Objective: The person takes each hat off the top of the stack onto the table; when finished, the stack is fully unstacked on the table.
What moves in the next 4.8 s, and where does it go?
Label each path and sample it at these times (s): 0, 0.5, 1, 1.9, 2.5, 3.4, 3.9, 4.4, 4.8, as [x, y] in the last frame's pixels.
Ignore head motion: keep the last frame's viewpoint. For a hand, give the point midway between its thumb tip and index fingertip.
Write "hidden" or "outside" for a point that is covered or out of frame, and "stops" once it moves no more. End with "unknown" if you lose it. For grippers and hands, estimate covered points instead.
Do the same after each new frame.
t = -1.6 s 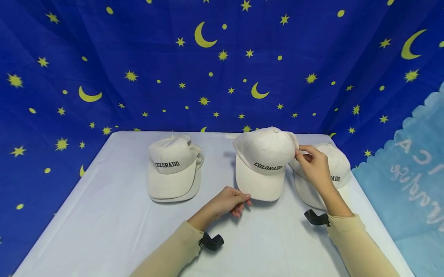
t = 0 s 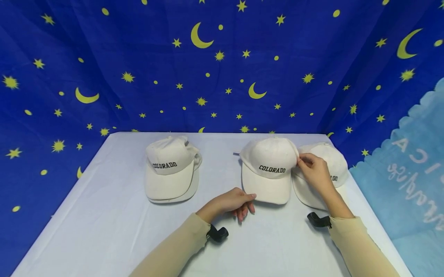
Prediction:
left hand: [253, 205] [254, 205] [254, 206] [259, 207] [258, 208] [198, 194] [169, 201] [159, 202] [157, 202]
right hand: [296, 158] [297, 159] [296, 158] [296, 157] [297, 152] [274, 142] [245, 139] [219, 143] [201, 148]

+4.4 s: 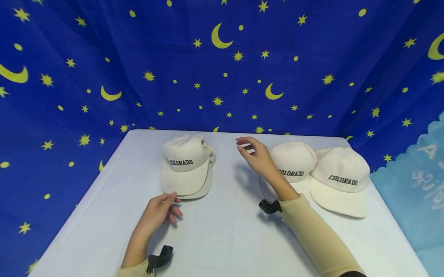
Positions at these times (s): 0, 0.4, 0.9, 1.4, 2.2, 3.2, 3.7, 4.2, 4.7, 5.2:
white Colorado cap: [185, 163] [185, 163] [185, 163] [185, 163] [176, 166] [177, 167] [176, 165] [173, 164] [172, 159] [179, 158]
left hand: [176, 198] [173, 198] [173, 200] [173, 198] [162, 201] [151, 195] [152, 193] [150, 194] [150, 194] [157, 197]
right hand: [236, 143] [218, 147] [207, 148] [204, 149] [194, 154] [195, 156] [196, 152] [195, 148] [198, 141] [207, 137]

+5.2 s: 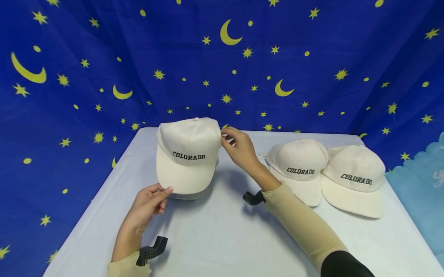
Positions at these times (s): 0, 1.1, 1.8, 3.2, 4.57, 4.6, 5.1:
white Colorado cap: [188, 155] [220, 161] [233, 162] [242, 167] [244, 170] stops
left hand: [168, 193] [201, 199] [214, 199] [221, 200] stops
right hand: [216, 135] [246, 142] [259, 145] [266, 153] [266, 157] stops

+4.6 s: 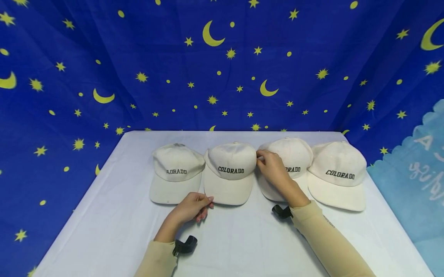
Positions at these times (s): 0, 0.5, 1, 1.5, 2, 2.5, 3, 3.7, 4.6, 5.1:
white Colorado cap: [176, 172] [176, 172] [176, 172] [176, 172] [176, 172] [176, 172] [176, 172] [176, 172] [166, 173] [165, 172]
left hand: [211, 204] [212, 204] [212, 205] [215, 206] [205, 203] [182, 196] [170, 192] [175, 200] [177, 208] [175, 206]
right hand: [253, 157] [253, 158] [254, 156] [254, 153] [251, 146] [239, 139] [213, 143] [176, 165] [177, 171] [172, 171]

